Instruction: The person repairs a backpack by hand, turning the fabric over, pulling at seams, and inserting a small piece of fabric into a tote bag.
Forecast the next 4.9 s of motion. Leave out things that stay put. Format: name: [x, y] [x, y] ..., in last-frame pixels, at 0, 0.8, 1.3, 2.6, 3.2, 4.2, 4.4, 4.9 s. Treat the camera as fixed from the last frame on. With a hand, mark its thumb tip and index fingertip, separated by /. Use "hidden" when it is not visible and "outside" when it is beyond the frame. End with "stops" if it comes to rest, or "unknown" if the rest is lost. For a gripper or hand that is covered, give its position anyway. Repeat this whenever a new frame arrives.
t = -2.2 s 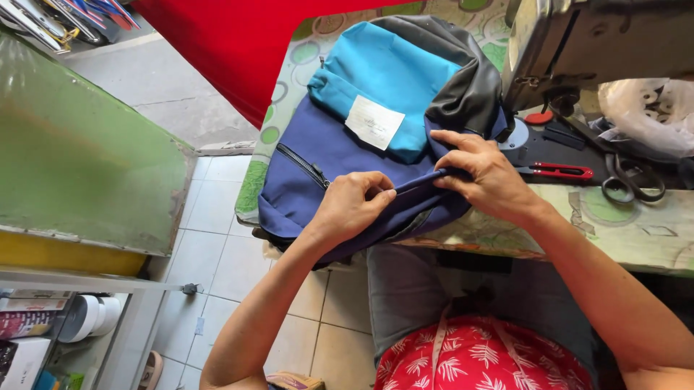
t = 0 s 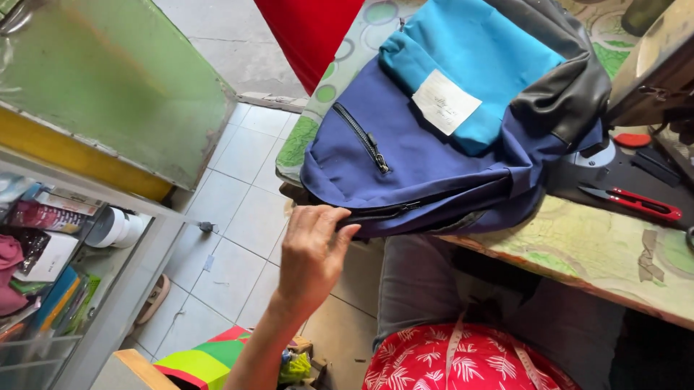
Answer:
blue and turquoise backpack: [450, 125] [446, 125] [449, 125] [456, 124] [462, 118] [472, 118] [469, 120] [474, 117]
left hand: [356, 225]/[349, 215] [373, 229]/[371, 225] [380, 229]/[380, 221] [403, 186]/[420, 187] [450, 189]/[454, 196] [482, 185]/[472, 186] [483, 187]/[475, 189] [483, 184]/[482, 184]

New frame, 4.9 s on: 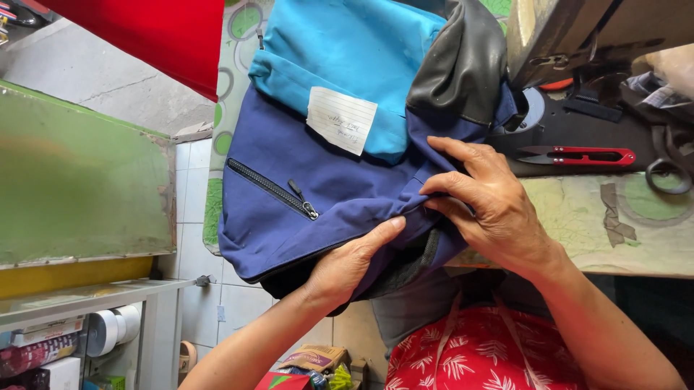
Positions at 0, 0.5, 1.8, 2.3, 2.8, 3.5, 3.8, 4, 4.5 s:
blue and turquoise backpack: [363, 143] [362, 139] [357, 140] stops
right hand: [428, 199]/[425, 190] [461, 200]/[464, 165] unknown

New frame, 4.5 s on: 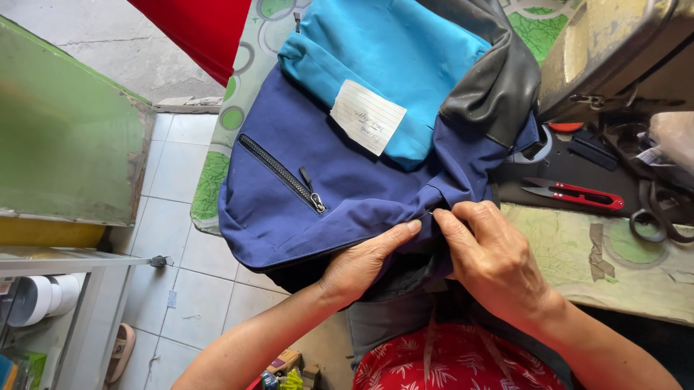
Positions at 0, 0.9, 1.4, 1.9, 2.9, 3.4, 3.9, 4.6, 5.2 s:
small red-headed sewing pin: [429, 213] [434, 210] [440, 210] [446, 210] [437, 219] hidden hidden hidden hidden
left hand: [411, 232]/[421, 218] [433, 223]/[429, 205] [421, 218]/[436, 211] [424, 225]/[437, 214] [425, 226]/[440, 217] [400, 240]/[421, 219] [420, 233]/[433, 218] [425, 233]/[442, 231] [419, 228]/[438, 227]
right hand: [457, 225]/[440, 210] [449, 206]/[438, 212] [452, 204]/[442, 208] [491, 211]/[456, 206] [460, 232]/[447, 215] [455, 231]/[441, 213] [457, 230]/[442, 217] [454, 222]/[444, 222] [447, 218]/[440, 219]

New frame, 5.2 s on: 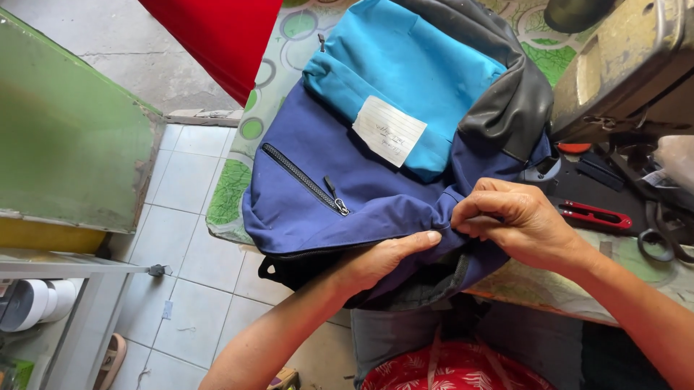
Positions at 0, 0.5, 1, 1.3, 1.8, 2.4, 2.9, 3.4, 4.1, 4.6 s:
blue and turquoise backpack: [396, 154] [396, 152] [399, 149] [399, 150] [401, 150] [400, 149] [399, 150] [400, 158] [336, 190] [334, 204]
small red-headed sewing pin: hidden hidden hidden hidden [453, 233] [456, 233] [440, 241] stops
left hand: [434, 235]/[450, 237] [441, 230]/[446, 229] [440, 228]/[444, 230] [445, 228]/[446, 229] [459, 236]/[447, 234] [442, 235]/[456, 238] [411, 267]/[415, 253] [313, 261]/[349, 208] [296, 197]/[296, 161] [378, 143]/[372, 150]
right hand: [461, 227]/[455, 227] [452, 223]/[453, 229] [454, 222]/[454, 227] [461, 224]/[460, 222] [461, 225]/[473, 228] [466, 241]/[479, 237] [485, 247]/[485, 234] [469, 282]/[490, 228] [468, 95]/[454, 72] [398, 257]/[455, 174]

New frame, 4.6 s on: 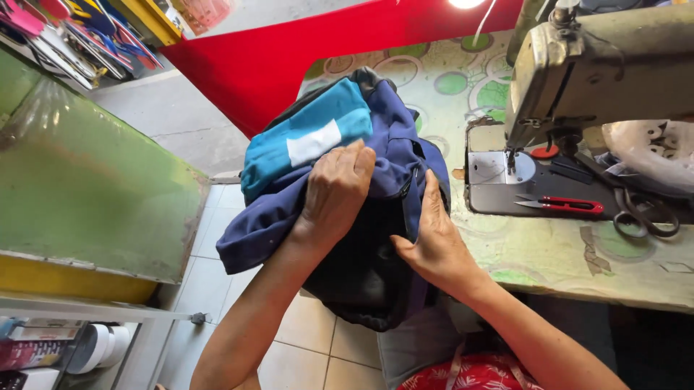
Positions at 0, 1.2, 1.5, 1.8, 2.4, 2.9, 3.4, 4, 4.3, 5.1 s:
blue and turquoise backpack: [342, 195] [355, 197] [361, 196] [363, 199] [369, 186] [363, 185] [320, 164] [336, 120] [369, 125] [366, 144]
left hand: [365, 145]/[362, 151] [365, 171]/[364, 171] [370, 170]/[368, 179] [371, 132]/[381, 120] [393, 125]/[394, 121] [380, 128]/[379, 114] [295, 91]/[314, 71] [383, 146]/[371, 144] [364, 175]/[362, 175] [391, 197]/[389, 197]
right hand: [397, 240]/[429, 168] [428, 166]/[417, 156] [439, 189]/[422, 173] [436, 166]/[432, 156] [441, 162]/[441, 160] [440, 154]/[428, 141] [382, 149]/[374, 91] [387, 191]/[368, 181] [398, 188]/[395, 177] [441, 163]/[444, 165]

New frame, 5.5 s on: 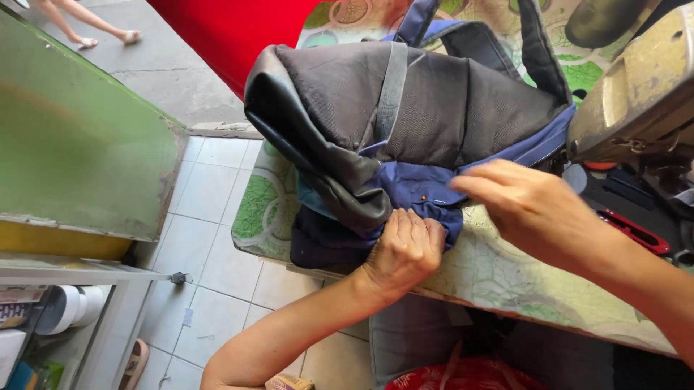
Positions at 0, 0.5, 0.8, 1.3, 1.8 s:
left hand: [420, 221]/[421, 224] [419, 244]/[420, 233] [446, 268]/[423, 243] [413, 250]/[426, 239] [383, 219]/[382, 221]
right hand: [489, 200]/[457, 187] [436, 186]/[395, 173] [421, 206]/[400, 183] [423, 222]/[401, 185] [423, 221]/[403, 182]

